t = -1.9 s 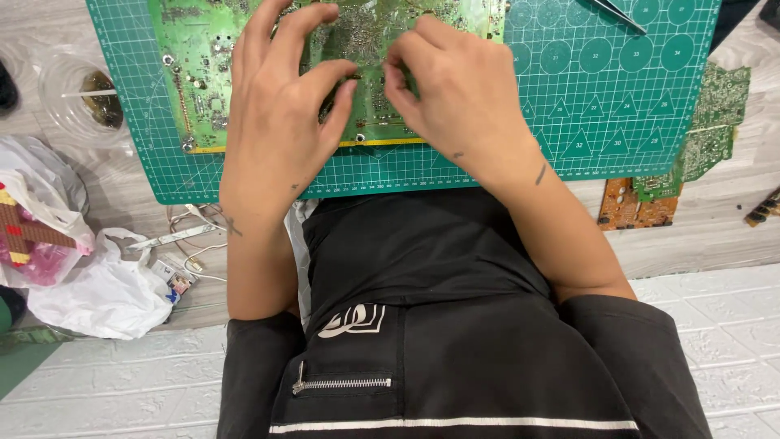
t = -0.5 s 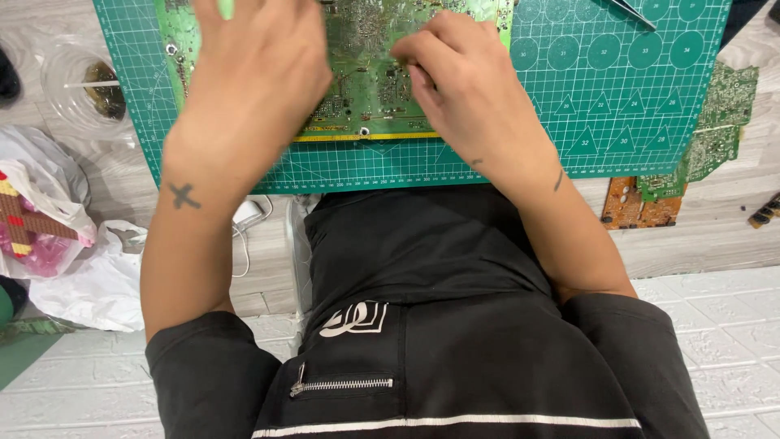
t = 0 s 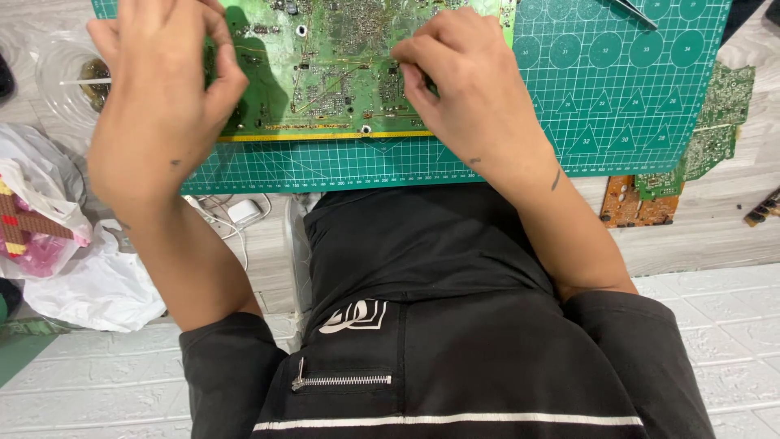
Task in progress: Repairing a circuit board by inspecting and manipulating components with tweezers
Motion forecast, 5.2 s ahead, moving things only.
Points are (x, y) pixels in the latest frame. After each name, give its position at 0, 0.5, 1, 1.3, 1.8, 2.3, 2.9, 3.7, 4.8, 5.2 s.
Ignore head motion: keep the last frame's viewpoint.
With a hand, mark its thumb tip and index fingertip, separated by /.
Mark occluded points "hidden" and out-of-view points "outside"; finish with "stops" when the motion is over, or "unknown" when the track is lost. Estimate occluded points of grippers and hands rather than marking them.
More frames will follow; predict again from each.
left hand: (228, 50)/(218, 36) (187, 26)/(203, 36) (111, 11)/outside (91, 21)/outside (211, 77)/(190, 63) (217, 56)/(181, 87) (218, 56)/(187, 82) (215, 57)/(186, 85) (200, 55)/(158, 87) (202, 67)/(165, 98)
right hand: (408, 67)/(395, 57) (414, 70)/(382, 52) (415, 64)/(396, 54) (414, 74)/(398, 64) (498, 86)/(504, 22) (449, 128)/(496, 36) (452, 129)/(494, 40) (460, 132)/(493, 45) stops

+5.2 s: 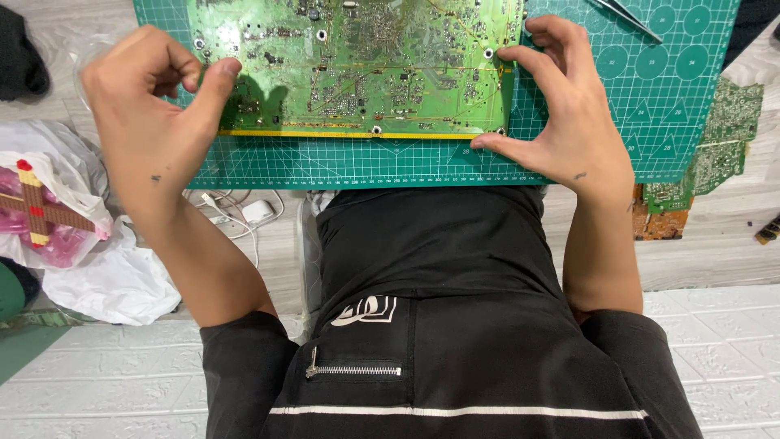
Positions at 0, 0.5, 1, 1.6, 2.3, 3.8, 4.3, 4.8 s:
left hand: (227, 66)/(192, 94) (233, 79)/(203, 102) (230, 78)/(204, 103) (229, 72)/(202, 98) (231, 76)/(201, 102) (291, 152)/(272, 163) (335, 124)/(312, 131) (325, 42)/(305, 55)
right hand: (467, 138)/(498, 55) (471, 141)/(501, 56) (470, 141)/(500, 57) (471, 142)/(499, 58) (471, 142)/(500, 57) (429, 119)/(421, 73) (362, 136)/(362, 119) (356, 30)/(350, 26)

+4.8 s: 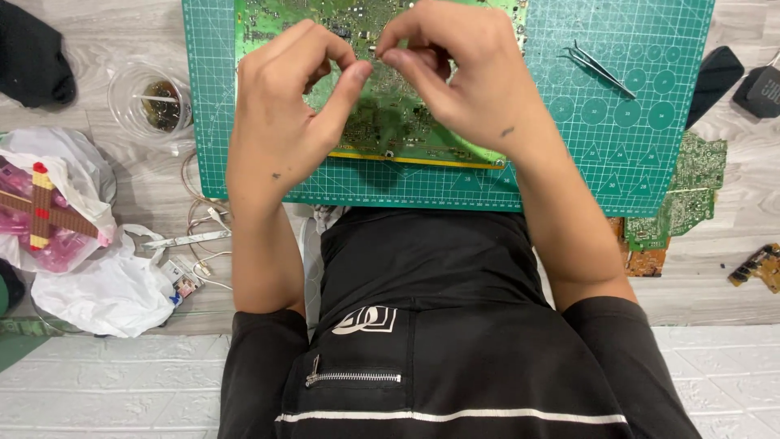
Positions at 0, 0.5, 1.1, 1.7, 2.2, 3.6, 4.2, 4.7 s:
large green circuit board with yellow edges: (379, 73) (379, 73) (379, 73) (377, 71) (411, 89) (427, 95) stops
left hand: (363, 68)/(345, 77) (273, 66)/(243, 96) (251, 96)/(236, 117) (258, 111)/(242, 136) (294, 131)/(280, 154) (285, 156)/(282, 155) (262, 156)/(259, 153) (270, 150)/(277, 149)
right hand: (388, 61)/(385, 57) (386, 68)/(383, 68) (442, 170)/(441, 136) (464, 164)/(453, 142) (494, 185)/(488, 162) (323, 135)/(315, 129) (305, 121)/(301, 119) (317, 129)/(312, 121)

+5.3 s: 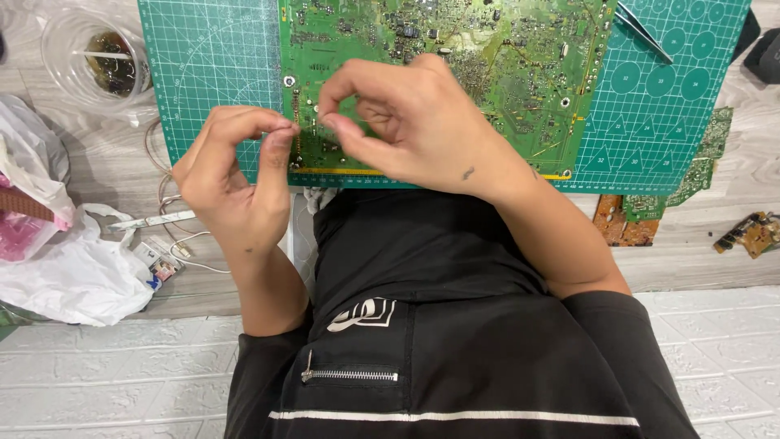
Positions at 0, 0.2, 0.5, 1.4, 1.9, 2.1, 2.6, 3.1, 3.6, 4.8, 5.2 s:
left hand: (290, 126)/(281, 124) (262, 118)/(261, 125) (246, 118)/(264, 102) (403, 116)/(403, 102) (410, 106)/(407, 93) (412, 100)/(406, 94) (398, 78)/(391, 70) (400, 89)/(389, 91) (385, 98)/(371, 105) (258, 81)/(256, 79) (281, 32)/(280, 28)
right hand: (337, 127)/(336, 119) (381, 103)/(381, 100) (448, 99)/(445, 93) (451, 108)/(453, 105) (449, 99)/(448, 96) (443, 101)/(443, 94) (441, 100)/(441, 93) (441, 98)/(440, 94) (442, 96)/(444, 96) (490, 83)/(478, 79) (502, 158)/(536, 99)

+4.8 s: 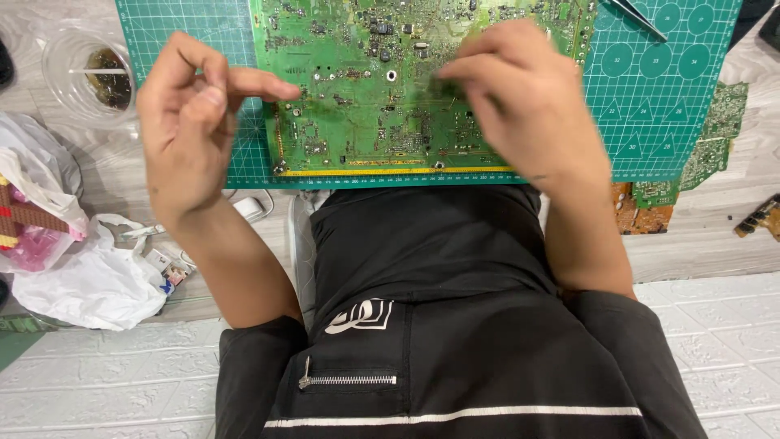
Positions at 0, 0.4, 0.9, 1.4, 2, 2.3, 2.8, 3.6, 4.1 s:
black smartphone in a clear case: hidden hidden hidden hidden (706, 19) outside outside (469, 120) (458, 120)
left hand: (218, 91)/(215, 89) (235, 40)/(234, 36) (331, 83)/(333, 69) (254, 114)/(225, 92) (141, 99)/(98, 94) (171, 112)/(134, 108) (168, 136)/(134, 125) (415, 170)/(416, 124) (430, 158)/(448, 78)
right hand: (460, 76)/(446, 74) (484, 154)/(515, 90) (468, 169)/(526, 60) (689, 76)/(672, 90) (615, 28)/(648, 24) (647, 42)/(673, 14) outside (539, 142)/(482, 73) (513, 164)/(460, 87)

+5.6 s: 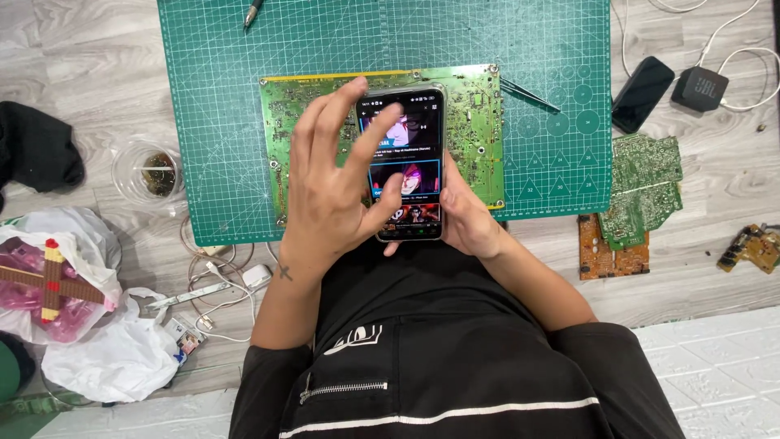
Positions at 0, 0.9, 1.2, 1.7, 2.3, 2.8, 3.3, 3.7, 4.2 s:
left hand: (403, 170)/(393, 109) (402, 223)/(355, 123) (412, 222)/(359, 125) (411, 221)/(359, 125) (411, 220)/(359, 123) (416, 218)/(360, 126) (411, 215)/(357, 127) (401, 217)/(355, 123) (393, 224)/(359, 125)
right hand: (438, 195)/(414, 132) (438, 230)/(423, 142) (436, 227)/(428, 139) (435, 225)/(425, 137) (432, 217)/(424, 131) (430, 210)/(425, 131) (428, 216)/(426, 136) (434, 242)/(429, 136) (433, 241)/(427, 133)

